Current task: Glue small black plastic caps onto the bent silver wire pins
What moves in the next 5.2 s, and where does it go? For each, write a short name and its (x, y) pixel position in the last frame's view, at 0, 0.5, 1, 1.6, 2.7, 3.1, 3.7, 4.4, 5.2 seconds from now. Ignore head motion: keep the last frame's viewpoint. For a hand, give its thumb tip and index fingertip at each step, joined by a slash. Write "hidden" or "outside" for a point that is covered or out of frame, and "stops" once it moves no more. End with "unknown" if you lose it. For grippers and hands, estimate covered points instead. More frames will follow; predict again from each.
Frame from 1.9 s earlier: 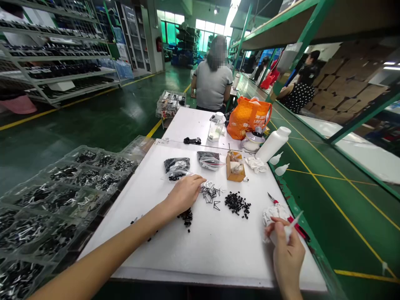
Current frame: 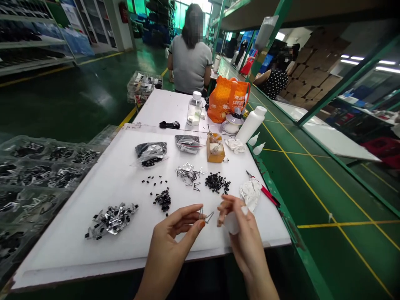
white glue squeeze bottle: (233, 222) (293, 218) (299, 209) (281, 273) (268, 255) (265, 254) (270, 255) (268, 256) (273, 249)
bent silver wire pin: (206, 218) (178, 226) (177, 227) (203, 232) (203, 235) (203, 235) (203, 236) (202, 235) (200, 233)
left hand: (204, 219)/(202, 206) (172, 224)/(165, 212) (172, 228)/(164, 215) (197, 236)/(196, 220) (201, 240)/(200, 223) (201, 238)/(198, 222) (201, 239)/(198, 223) (201, 238)/(198, 222) (198, 236)/(194, 221)
right hand: (236, 200)/(223, 197) (280, 208)/(282, 202) (294, 198)/(279, 200) (313, 293)/(252, 248) (298, 284)/(244, 237) (294, 277)/(241, 237) (295, 281)/(246, 242) (298, 285)/(244, 241) (299, 255)/(252, 232)

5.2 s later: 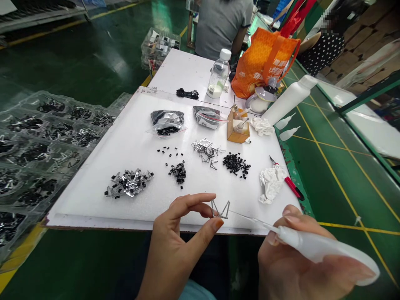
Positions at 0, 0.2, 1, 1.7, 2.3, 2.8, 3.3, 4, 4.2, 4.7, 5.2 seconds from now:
white glue squeeze bottle: (322, 249) (322, 249) (319, 250) (208, 179) (230, 191) (259, 210) (260, 213) (265, 225) (264, 220) (259, 225) (258, 228)
bent silver wire pin: (220, 212) (220, 211) (220, 212) (222, 232) (200, 214) (200, 198) (206, 201) (218, 208) (219, 208) (225, 212) (231, 214)
small black plastic cap: hidden hidden hidden hidden hidden (258, 210) (257, 213) (249, 210) (247, 209) (234, 215) (231, 217)
left hand: (217, 215)/(214, 198) (217, 214)/(214, 197) (218, 214)/(213, 197) (220, 233)/(218, 215) (198, 214)/(198, 197) (201, 197)/(197, 183) (205, 200)/(205, 185) (216, 207)/(217, 201) (218, 205)/(220, 203) (224, 213)/(229, 213) (227, 218)/(235, 214)
right hand: (366, 266)/(289, 223) (369, 270)/(292, 224) (366, 269)/(292, 227) (201, 182)/(202, 182) (210, 179)/(211, 181) (260, 208)/(255, 205) (261, 210)/(254, 214) (250, 209)/(249, 205) (248, 209)/(250, 205) (233, 216)/(237, 215) (228, 216)/(232, 219)

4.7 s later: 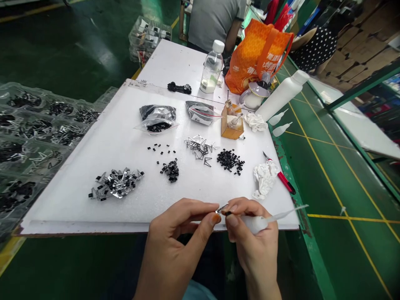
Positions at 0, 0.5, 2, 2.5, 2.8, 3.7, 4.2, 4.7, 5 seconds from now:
white glue squeeze bottle: (253, 223) (252, 226) (253, 117) (255, 119) (266, 172) (279, 119) (237, 208) (246, 214) (257, 175)
bent silver wire pin: (219, 212) (225, 213) (205, 216) (196, 223) (195, 215) (198, 214) (199, 210) (215, 213) (213, 215)
small black plastic cap: (227, 213) (224, 216) (199, 206) (193, 210) (191, 206) (193, 206) (194, 202) (207, 204) (205, 206)
thin metal needle: (228, 96) (228, 96) (228, 96) (235, 109) (242, 163) (249, 114) (228, 96) stops
left hand: (218, 213)/(222, 213) (220, 218)/(228, 213) (203, 203)/(199, 207) (196, 207)/(197, 213) (195, 203)/(192, 209) (196, 203)/(191, 210) (199, 200)/(195, 206) (213, 206)/(217, 194) (211, 204)/(217, 199)
right hand: (227, 214)/(230, 213) (222, 215)/(226, 217) (234, 112)/(236, 114) (242, 108)/(243, 117) (278, 136)/(264, 149) (268, 99)/(259, 110) (214, 213)/(210, 209) (230, 211)/(223, 212) (241, 170)/(241, 170)

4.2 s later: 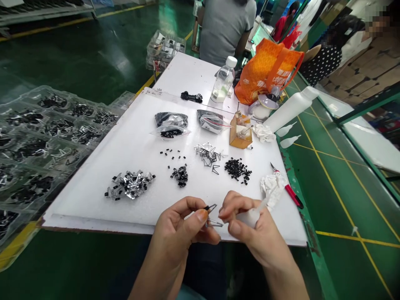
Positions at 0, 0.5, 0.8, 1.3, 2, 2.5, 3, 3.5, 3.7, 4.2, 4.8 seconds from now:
white glue squeeze bottle: (249, 218) (257, 225) (265, 186) (260, 186) (267, 214) (259, 220) (251, 226) (252, 228) (252, 232) (255, 232) (257, 236)
bent silver wire pin: (212, 217) (227, 221) (226, 223) (223, 220) (219, 209) (220, 210) (221, 209) (224, 214) (226, 216) (231, 220) (230, 220)
small black plastic cap: (207, 208) (220, 211) (219, 214) (217, 212) (210, 206) (210, 206) (212, 207) (216, 211) (219, 215) (221, 218) (224, 223)
small black plastic cap: hidden hidden hidden hidden (265, 209) (251, 214) (242, 211) (237, 216) (235, 220) stops
left hand: (213, 207)/(207, 212) (226, 215)/(229, 203) (225, 212)/(229, 208) (221, 212)/(226, 205) (224, 208)/(214, 195) (223, 210)/(213, 195) (224, 213)/(218, 196) (216, 219)/(223, 201) (215, 221)/(227, 204) (216, 227)/(235, 214) (217, 227)/(235, 213)
right hand: (226, 221)/(222, 217) (241, 220)/(234, 221) (249, 180)/(249, 180) (248, 182)/(247, 184) (266, 207)/(260, 208) (252, 212)/(249, 214) (243, 211)/(241, 211) (237, 215)/(240, 216) (234, 221)/(239, 221) (236, 224)/(241, 224) (232, 222)/(243, 209)

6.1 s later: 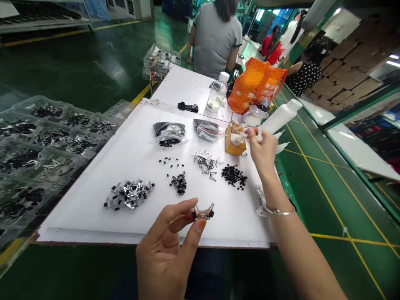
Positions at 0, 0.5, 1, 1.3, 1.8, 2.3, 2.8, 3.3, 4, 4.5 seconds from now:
white glue squeeze bottle: (259, 137) (278, 209) (285, 153) (261, 139) (248, 223) (249, 224) (248, 223) (260, 216) stops
bent silver wire pin: (204, 212) (208, 212) (203, 213) (201, 213) (228, 220) (230, 220) (232, 220) (164, 200) hidden hidden
small black plastic cap: (194, 214) (199, 215) (194, 215) (192, 216) hidden hidden hidden (157, 203) hidden hidden
small black plastic cap: (211, 214) (216, 214) (211, 213) (209, 212) (229, 223) (234, 223) (233, 223) (171, 200) hidden hidden
thin metal needle: (236, 136) (240, 203) (258, 140) (238, 133) (234, 118) stops
left hand: (200, 216)/(196, 202) (202, 217)/(203, 203) (198, 214)/(193, 202) (197, 221)/(198, 203) (210, 232)/(228, 219) (212, 234)/(236, 225) (212, 232)/(232, 225) (156, 208)/(156, 193) (157, 178)/(161, 164) (207, 175)/(206, 172)
right hand: (251, 127)/(248, 134) (287, 187)/(270, 195) (281, 135)/(271, 140) (248, 130)/(249, 128) (230, 234)/(223, 214) (228, 233)/(230, 226) (230, 232)/(230, 222) (244, 205)/(240, 194) (249, 198)/(247, 196) (251, 200)/(247, 198)

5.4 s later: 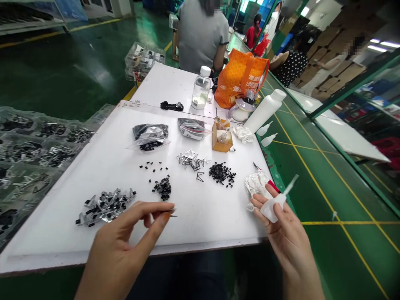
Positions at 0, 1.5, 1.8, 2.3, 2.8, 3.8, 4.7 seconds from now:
white glue squeeze bottle: (273, 208) (296, 267) (290, 263) (284, 258) (280, 253) (283, 256) (297, 253)
bent silver wire pin: (171, 214) (203, 228) stops
left hand: (171, 214)/(170, 210) (198, 234)/(197, 216) (198, 238)/(196, 218) (197, 236)/(196, 217) (197, 236)/(197, 218) (196, 239)/(195, 218) (194, 238)/(195, 218)
right hand: (275, 199)/(268, 186) (324, 293)/(249, 240) (325, 289)/(251, 238) (316, 279)/(250, 235) (313, 273)/(246, 234) (308, 273)/(250, 235) (329, 265)/(267, 234)

